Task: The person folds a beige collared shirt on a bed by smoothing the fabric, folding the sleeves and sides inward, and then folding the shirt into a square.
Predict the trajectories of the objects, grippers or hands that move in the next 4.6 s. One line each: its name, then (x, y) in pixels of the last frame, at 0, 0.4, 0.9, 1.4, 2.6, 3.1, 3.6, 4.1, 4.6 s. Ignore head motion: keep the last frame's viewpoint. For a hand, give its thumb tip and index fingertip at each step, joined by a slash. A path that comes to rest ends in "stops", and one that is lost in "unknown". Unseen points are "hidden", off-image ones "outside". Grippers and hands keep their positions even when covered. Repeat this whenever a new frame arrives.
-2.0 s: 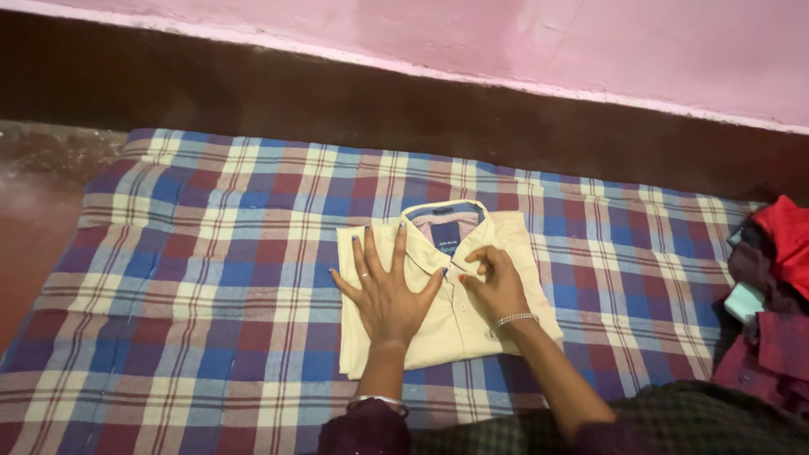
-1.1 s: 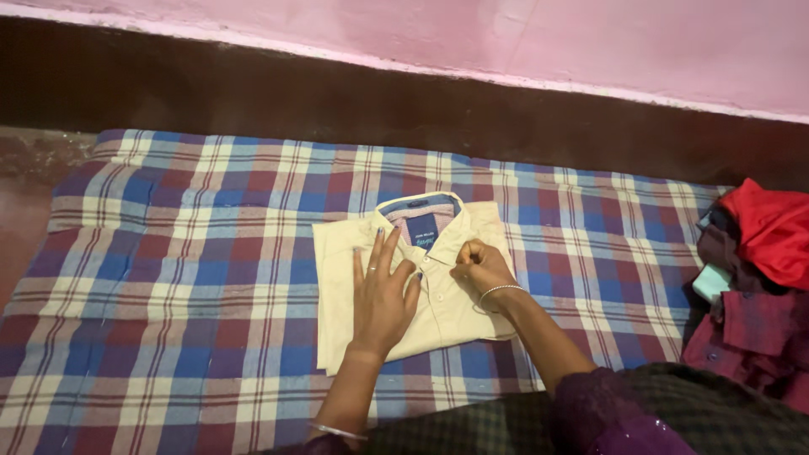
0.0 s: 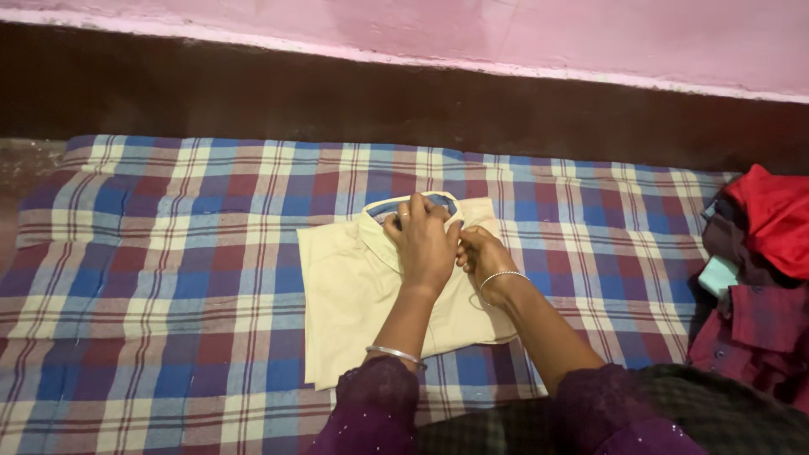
left hand: (459, 225)/(449, 219) (465, 237)/(456, 243) (458, 221)/(451, 226) (450, 210)/(449, 217) (407, 297)/(394, 256) stops
right hand: (460, 231)/(462, 239) (469, 222)/(461, 232) (470, 227)/(458, 236) (469, 227)/(466, 247) (455, 246)/(462, 243) (424, 252)/(449, 209) (446, 255)/(481, 214) (454, 252)/(489, 211) (450, 265)/(487, 222)

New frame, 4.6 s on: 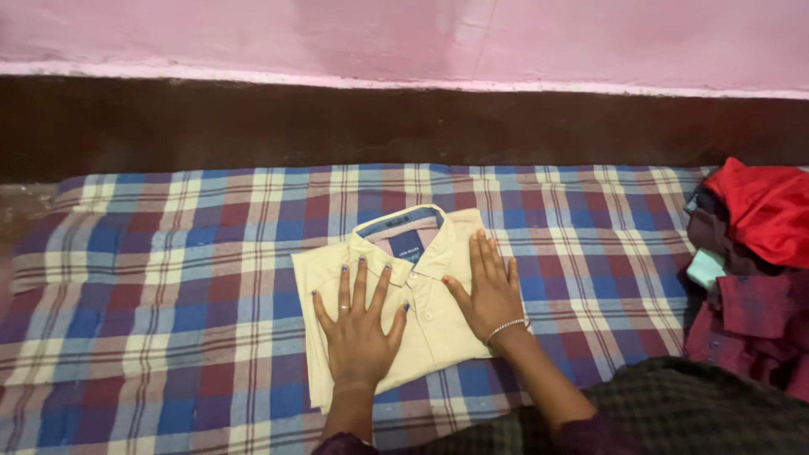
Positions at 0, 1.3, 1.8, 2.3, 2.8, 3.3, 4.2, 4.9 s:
beige collared shirt: (407, 303) (410, 302) (410, 300) (411, 303) (412, 305) (407, 304) (404, 309) (405, 321)
left hand: (403, 309)/(388, 268) (398, 321)/(411, 297) (402, 320)/(407, 295) (401, 323)/(410, 295) (403, 320)/(413, 287) (403, 322)/(410, 287) (320, 349)/(275, 317) (310, 343)/(308, 301)
right hand: (445, 277)/(477, 232) (430, 297)/(449, 274) (414, 319)/(428, 303) (421, 318)/(424, 309) (424, 315)/(427, 307) (452, 289)/(490, 246) (460, 298)/(491, 250) (465, 318)/(471, 287)

